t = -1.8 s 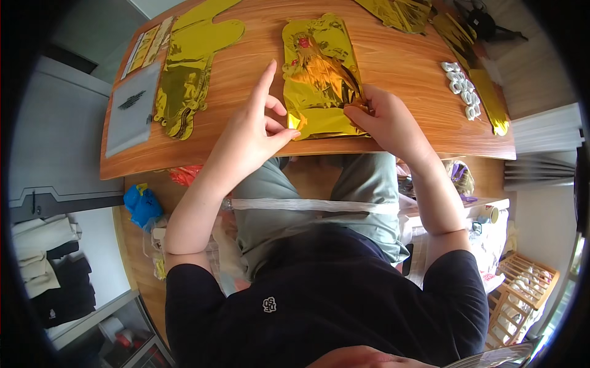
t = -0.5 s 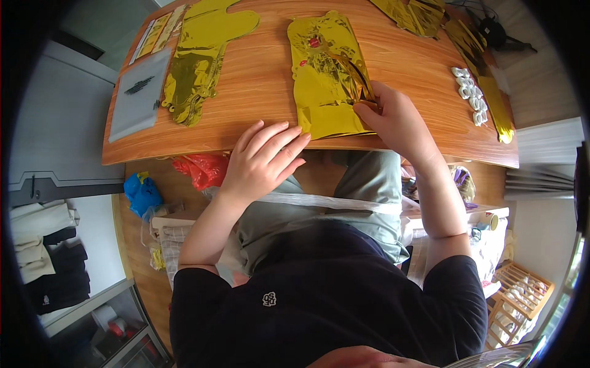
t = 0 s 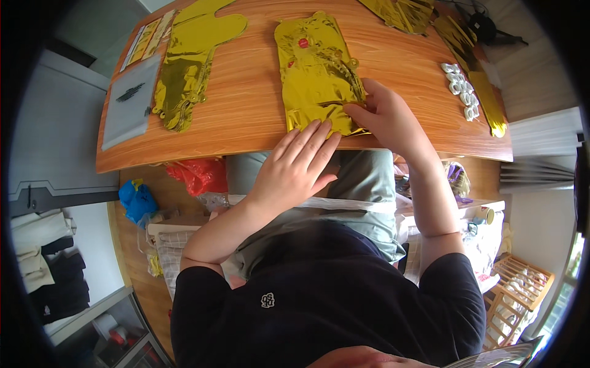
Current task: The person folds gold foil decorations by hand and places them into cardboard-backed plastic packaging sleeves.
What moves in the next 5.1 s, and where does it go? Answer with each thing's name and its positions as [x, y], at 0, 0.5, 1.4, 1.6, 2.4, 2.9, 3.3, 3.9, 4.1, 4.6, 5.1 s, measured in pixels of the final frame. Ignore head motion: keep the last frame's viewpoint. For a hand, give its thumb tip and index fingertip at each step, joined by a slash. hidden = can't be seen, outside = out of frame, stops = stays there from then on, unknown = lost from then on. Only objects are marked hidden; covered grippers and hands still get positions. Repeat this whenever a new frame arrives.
gold foil balloon with red stickers: [319, 77] [319, 78] [333, 100] [335, 100] [330, 107] [330, 113] [330, 112] [337, 87] [335, 82] [332, 83] [330, 82]
left hand: [332, 177]/[335, 134] [334, 174]/[333, 136] [292, 164]/[306, 158] [291, 155]/[318, 132] [288, 147]/[312, 127] [289, 146]/[309, 129] [280, 145]/[310, 125] [301, 115]/[291, 99] [300, 110]/[285, 88] [297, 110]/[283, 70] [332, 149]/[332, 111]
right hand: [351, 106]/[353, 96] [369, 133]/[371, 110] [375, 177]/[373, 172] [380, 166]/[375, 139] [374, 152]/[357, 124] [370, 152]/[356, 131] [368, 147]/[355, 131] [366, 117]/[373, 91] [364, 110]/[375, 85] [362, 103]/[377, 74] [362, 104]/[375, 72]

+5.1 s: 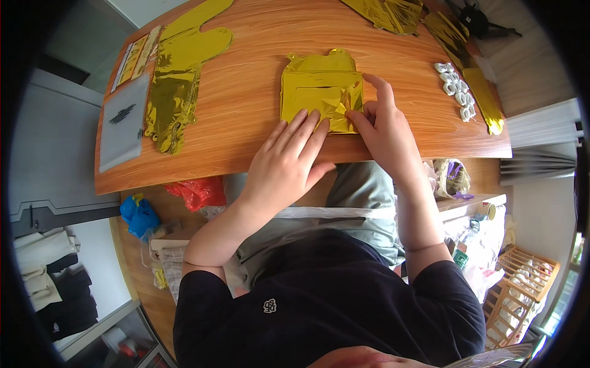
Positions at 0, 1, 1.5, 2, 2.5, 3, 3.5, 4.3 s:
left hand: [327, 162]/[325, 123] [333, 181]/[335, 128] [299, 177]/[286, 155] [308, 130]/[310, 73] [292, 139]/[304, 68] [344, 114]/[339, 60] [337, 121]/[344, 76] [342, 127]/[343, 73]
right hand: [355, 114]/[367, 79] [338, 122]/[328, 101] [319, 139]/[308, 83] [318, 139]/[310, 81] [324, 120]/[317, 64] [375, 144]/[364, 125] [369, 154]/[356, 130] [365, 139]/[354, 114]

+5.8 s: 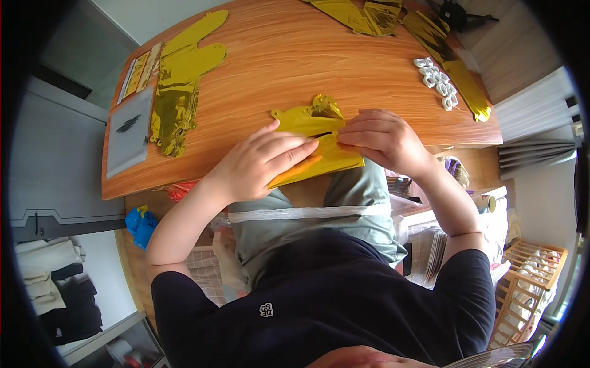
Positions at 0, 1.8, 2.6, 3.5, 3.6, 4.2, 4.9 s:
gold foil balloon with red stickers: [319, 144] [319, 134] stops
left hand: [284, 169]/[312, 145] [321, 112]/[323, 80] [323, 114]/[324, 80] [322, 114]/[326, 80] [323, 115]/[325, 79] [319, 103]/[326, 80] [325, 109]/[339, 84]
right hand: [357, 148]/[343, 139] [352, 102]/[340, 93] [350, 106]/[337, 96] [353, 109]/[343, 101] [355, 110]/[343, 102] [357, 117]/[340, 107] [360, 124]/[347, 111]

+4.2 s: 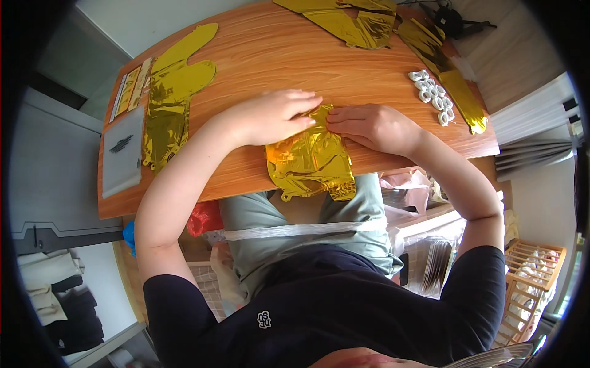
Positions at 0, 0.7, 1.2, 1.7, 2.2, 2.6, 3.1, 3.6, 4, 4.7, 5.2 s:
left hand: [311, 124]/[319, 98] [318, 129]/[332, 103] [318, 129]/[333, 103] [319, 131]/[332, 103] [318, 144]/[332, 104] [307, 165]/[327, 126] [303, 186]/[326, 125] [305, 182]/[329, 123] [299, 183]/[328, 125] [293, 154]/[323, 115] [297, 139]/[323, 114]
right hand: [351, 137]/[333, 127] [354, 145]/[341, 133] [350, 151]/[341, 138] [350, 154]/[341, 140] [352, 159]/[338, 145] [350, 157]/[336, 145] [341, 149]/[333, 137] [350, 170]/[325, 150] [342, 177]/[321, 154] [307, 145]/[316, 126] [318, 142]/[325, 126]

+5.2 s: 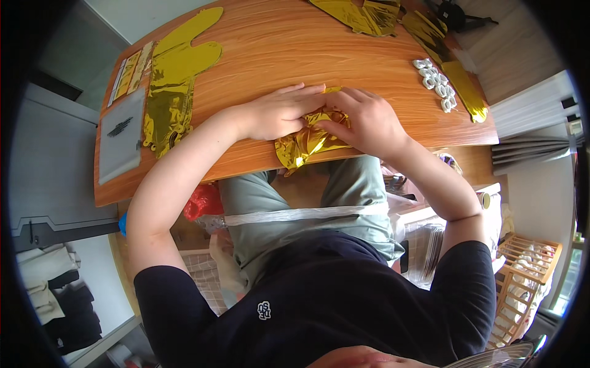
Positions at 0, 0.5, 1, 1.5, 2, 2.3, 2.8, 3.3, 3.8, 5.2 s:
gold foil balloon with red stickers: [313, 133] [322, 141] [328, 146] [330, 146] [329, 145] [329, 142] [322, 143] [317, 138] [314, 137] [316, 129]
left hand: [303, 120]/[330, 96] [311, 139]/[322, 107] [318, 140]/[341, 105] [314, 138]/[342, 113] [316, 139]/[342, 113] [315, 139]/[343, 113] [308, 133]/[334, 108] [287, 153]/[305, 108] [276, 155]/[304, 108] [293, 194]/[305, 137]
right hand: [326, 122]/[333, 107] [339, 144]/[334, 122] [345, 144]/[337, 123] [368, 170]/[356, 159] [354, 172]/[342, 161] [347, 174]/[338, 162] [328, 130]/[325, 124] [322, 129]/[320, 124] [318, 126]/[317, 121] [343, 149]/[331, 126]

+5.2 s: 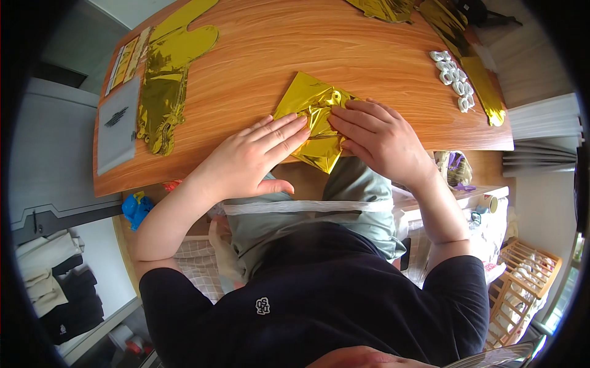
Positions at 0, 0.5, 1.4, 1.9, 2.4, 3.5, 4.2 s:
left hand: [291, 191]/[306, 130] [317, 155]/[325, 105] [310, 116]/[328, 76] [313, 112]/[324, 76] [300, 98]/[315, 69] [314, 128]/[331, 90] [331, 131]/[344, 100]
right hand: [348, 145]/[335, 119] [345, 141]/[333, 120] [339, 126]/[343, 117] [353, 102]/[355, 82] [347, 103]/[343, 84] [358, 117]/[359, 103] [365, 126]/[366, 114]

